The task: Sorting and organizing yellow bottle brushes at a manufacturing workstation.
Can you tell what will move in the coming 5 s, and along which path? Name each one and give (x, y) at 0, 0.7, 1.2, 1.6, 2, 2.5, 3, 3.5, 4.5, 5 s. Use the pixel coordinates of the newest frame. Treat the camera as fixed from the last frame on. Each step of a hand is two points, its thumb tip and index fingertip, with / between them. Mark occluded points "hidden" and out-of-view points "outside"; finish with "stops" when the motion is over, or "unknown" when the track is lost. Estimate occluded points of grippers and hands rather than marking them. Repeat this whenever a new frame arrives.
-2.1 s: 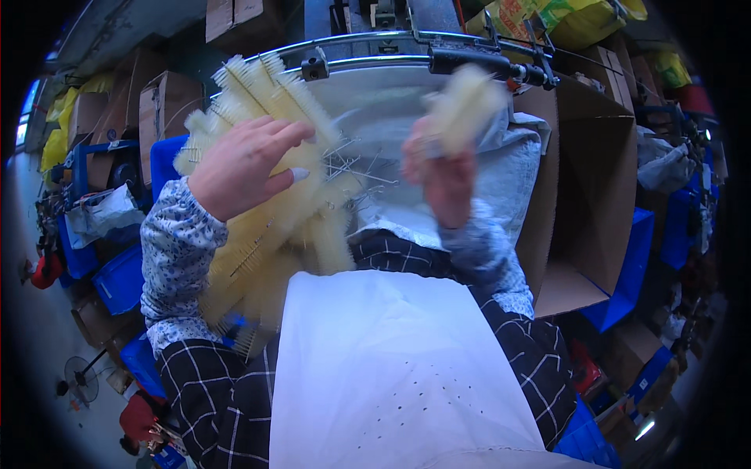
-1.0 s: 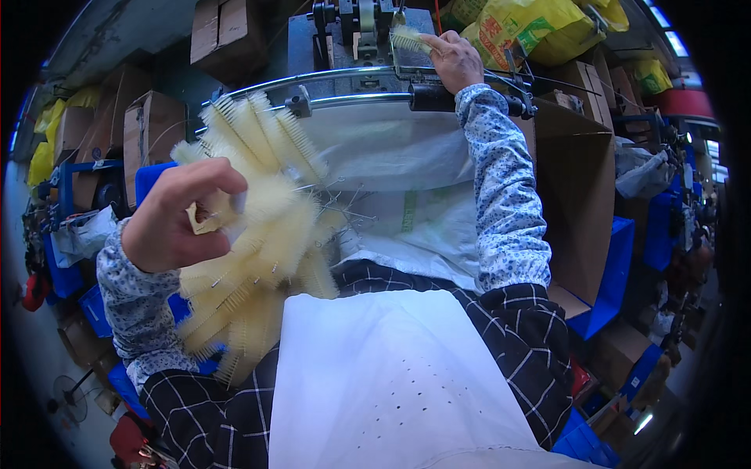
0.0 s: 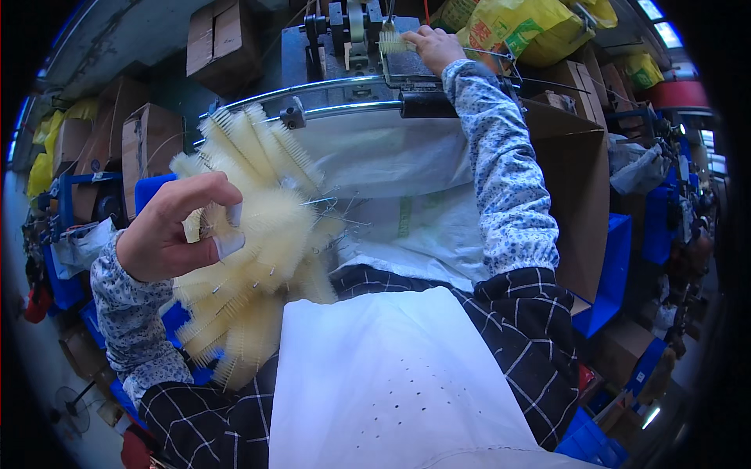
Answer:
yellow bottle brush: (398, 41) (411, 42) (363, 44) (357, 42) (422, 41) (450, 72) hidden hidden hidden hidden
yellow bottle brush: (265, 219) (246, 206) (212, 206) (250, 203) (259, 182) (320, 179) (375, 113) (410, 50) (405, 48) (418, 48)
yellow bottle brush: hidden hidden hidden hidden hidden hidden hidden hidden (314, 160) (284, 152)
sliding metal carriage with black handle: (428, 96) (431, 96) (379, 96) (372, 97) (441, 95) (441, 102) stops
left hand: (233, 246)/(240, 211) (202, 252)/(195, 190) (173, 265)/(152, 193) (192, 249)/(184, 176) (188, 225)/(189, 127) (241, 199)/(271, 108) (332, 147)/(349, 95) (286, 183)/(310, 155) (296, 162)/(322, 138) (223, 161)/(249, 76)
right hand: (417, 45)/(403, 36) (446, 61)/(455, 44) (404, 57)/(411, 43) (398, 58)/(402, 48) (466, 48)/(468, 35) (516, 93)/(505, 87) (412, 128)/(397, 118) (440, 60)/(431, 50) (439, 55)/(421, 44) (454, 70)/(462, 50)

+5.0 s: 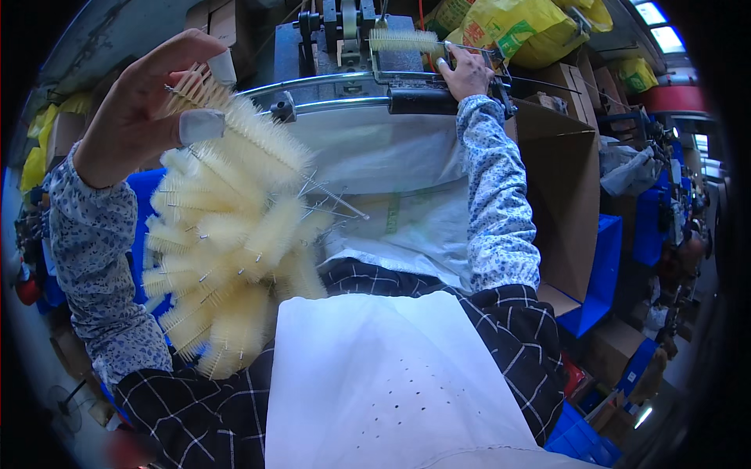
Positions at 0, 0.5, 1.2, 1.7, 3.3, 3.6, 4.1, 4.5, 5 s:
yellow bottle brush: (405, 41) (353, 36) (376, 36) (344, 33) hidden hidden hidden hidden hidden
yellow bottle brush: (250, 132) (250, 123) (256, 122) (308, 134) (341, 150) (414, 45) (409, 42) (408, 45) (402, 37)
yellow bottle brush: hidden hidden hidden hidden hidden (291, 213) (285, 206) (283, 201) (292, 184)
sliding metal carriage with black handle: (422, 94) (370, 88) (393, 85) (357, 84) (438, 88) stops
left hand: (189, 141)/(217, 55) (190, 128)/(217, 37) (211, 132)/(244, 55) (291, 135)/(302, 96) (323, 193)/(356, 122) (273, 261)/(298, 235) (262, 239)/(285, 215) (255, 231)/(280, 207) (256, 218)/(286, 172)
right hand: (440, 63)/(450, 44) (396, 52)/(400, 39) (414, 54)/(419, 39) (383, 48)/(389, 36) (394, 157)/(370, 146) (442, 59)/(435, 47) (434, 55)/(428, 45) (433, 57)/(426, 48) (432, 45)/(417, 33)

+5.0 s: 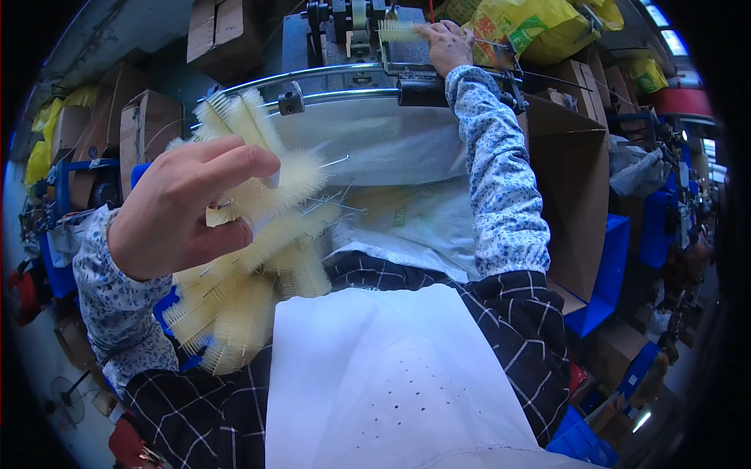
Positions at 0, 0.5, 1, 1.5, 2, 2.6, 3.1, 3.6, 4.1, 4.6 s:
yellow bottle brush: (402, 30) (411, 30) (340, 27) (409, 30) (430, 42) (381, 211) stops
yellow bottle brush: (279, 184) (266, 165) (276, 152) (247, 145) (303, 177) (358, 170) (410, 37) (405, 35) (406, 31) (388, 28)
yellow bottle brush: hidden hidden hidden hidden hidden hidden (263, 236) (266, 237) (246, 213) (217, 204)
sliding metal carriage with black handle: (427, 86) (429, 85) (351, 79) (425, 85) (428, 85) (428, 85) (428, 85) (428, 85) (428, 85) (400, 81)
left hand: (247, 217)/(272, 174) (216, 201)/(245, 146) (230, 177)/(268, 127) (196, 174)/(219, 115) (246, 203)/(280, 126) (311, 201)/(353, 145) (244, 268)/(265, 244) (249, 264)/(265, 247) (218, 266)/(219, 198) (210, 263)/(199, 171)
right hand: (434, 39)/(419, 26) (448, 51)/(456, 34) (382, 44)/(388, 29) (450, 47)/(452, 34) (494, 61)/(483, 53) (425, 172)/(384, 136) (438, 50)/(433, 38) (430, 48)/(422, 36) (433, 42)/(430, 18) (431, 48)/(437, 32)

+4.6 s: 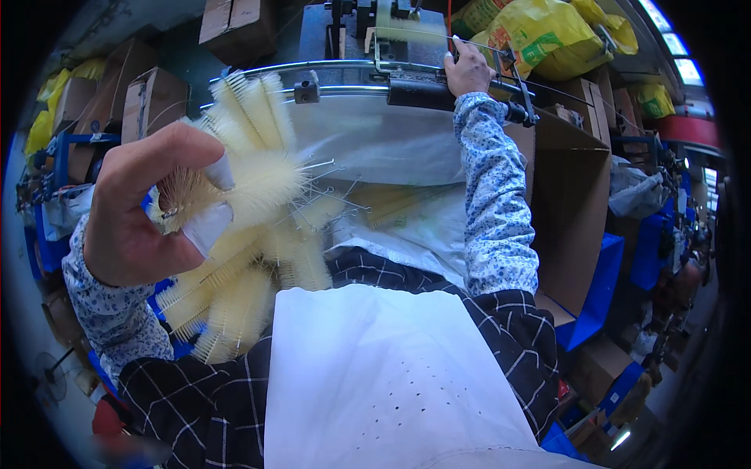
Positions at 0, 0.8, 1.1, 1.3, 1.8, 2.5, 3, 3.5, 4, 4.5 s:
yellow bottle brush: (411, 32) (421, 32) (444, 33) (478, 52) (391, 200) stops
yellow bottle brush: (244, 185) (261, 145) (305, 156) (313, 159) (385, 110) (424, 39) (421, 36) (424, 39) (426, 34) (439, 36)
yellow bottle brush: hidden hidden hidden hidden hidden hidden hidden hidden (334, 239) (290, 245)
sliding metal carriage with black handle: (422, 86) (432, 88) (453, 93) stops
left hand: (225, 245)/(229, 150) (202, 204)/(221, 113) (237, 173)/(280, 108) (247, 175)/(289, 116) (308, 227)/(338, 186) (309, 246)/(315, 234) (307, 233)/(317, 220) (312, 234)/(327, 222) (337, 273)/(347, 262) (248, 258)/(259, 196)
right hand: (451, 56)/(459, 41) (459, 56)/(465, 42) (502, 48)/(504, 39) (532, 79)/(525, 70) (405, 123)/(392, 103) (440, 49)/(433, 37) (441, 46)/(433, 36) (439, 48)/(431, 38) (441, 43)/(424, 30) (472, 61)/(483, 46)

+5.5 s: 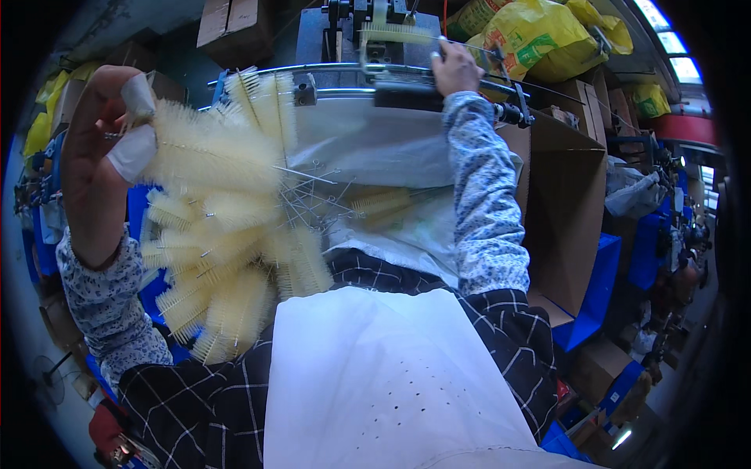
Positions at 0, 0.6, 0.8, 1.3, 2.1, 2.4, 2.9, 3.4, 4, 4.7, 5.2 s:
yellow bottle brush: (399, 34) (449, 69) (394, 196) hidden hidden hidden hidden hidden hidden hidden hidden
yellow bottle brush: (211, 150) (275, 137) (329, 143) (425, 48) (419, 38) (432, 39) (378, 31) (404, 34) (451, 94) (387, 196) (387, 196)
yellow bottle brush: hidden hidden hidden (251, 214) (197, 226) (212, 215) (232, 178) (223, 159) (296, 156) (426, 44) (420, 42)
yellow bottle brush: hidden hidden hidden hidden hidden hidden hidden hidden hidden (246, 170) (233, 180)
sliding metal carriage with black handle: (410, 88) (444, 96) (444, 96) (444, 96) (444, 96) (444, 93) (387, 85) (415, 89) (444, 95) stops
left hand: (141, 145)/(140, 77) (174, 121)/(205, 65) (270, 131)/(296, 72) (227, 238)/(245, 199) (129, 271)/(96, 167) (170, 242)/(144, 148) (173, 234)/(159, 109) (144, 179)/(152, 109) (220, 133)/(248, 72) (222, 170)/(237, 145) (192, 175)/(220, 147)
right hand: (436, 55)/(443, 42) (516, 91)/(509, 80) (471, 146)/(451, 109) (447, 61)/(441, 49) (440, 47)/(435, 27) (464, 63)/(474, 47) (416, 49)/(421, 38) (441, 56)/(447, 42) (517, 102)/(505, 88) (448, 57)/(440, 46) (441, 54)/(434, 44)

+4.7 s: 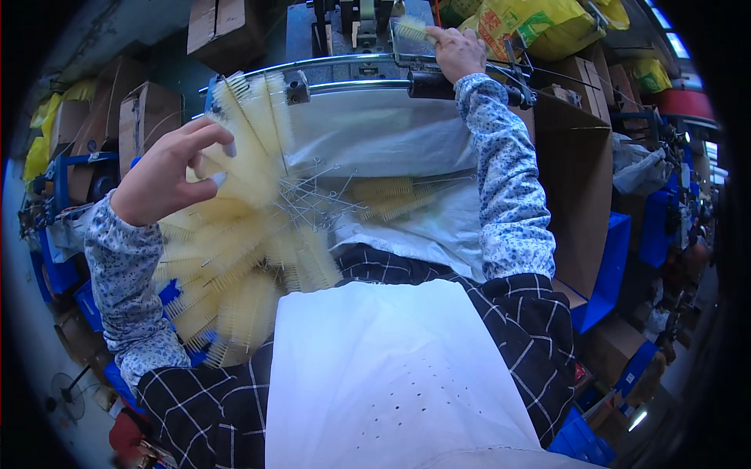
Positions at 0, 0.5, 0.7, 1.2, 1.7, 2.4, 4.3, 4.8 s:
yellow bottle brush: (413, 29) (406, 27) (406, 25) (424, 25) (381, 21) (405, 22) (403, 216) (403, 216)
yellow bottle brush: (237, 176) (223, 188) (189, 186) (205, 150) (178, 137) (181, 130) (407, 24) (412, 24)
yellow bottle brush: hidden hidden hidden hidden hidden hidden (212, 133) (222, 115)
sliding metal carriage with black handle: (437, 79) (437, 79) (437, 79) (439, 79) (397, 77) (424, 77) (435, 79) (431, 78)
left hand: (213, 178)/(225, 152) (182, 187)/(205, 157) (139, 195)/(146, 159) (148, 157)/(152, 123) (110, 156)/(119, 101) (113, 160)/(124, 95) (145, 172)/(165, 103) (149, 146)/(163, 72)
right hand: (438, 40)/(429, 30) (431, 38)/(423, 28) (433, 37)/(423, 27) (456, 46)/(465, 23) (426, 39)/(431, 26) (443, 40)/(447, 26) (440, 33)/(424, 21) (450, 42)/(458, 27)

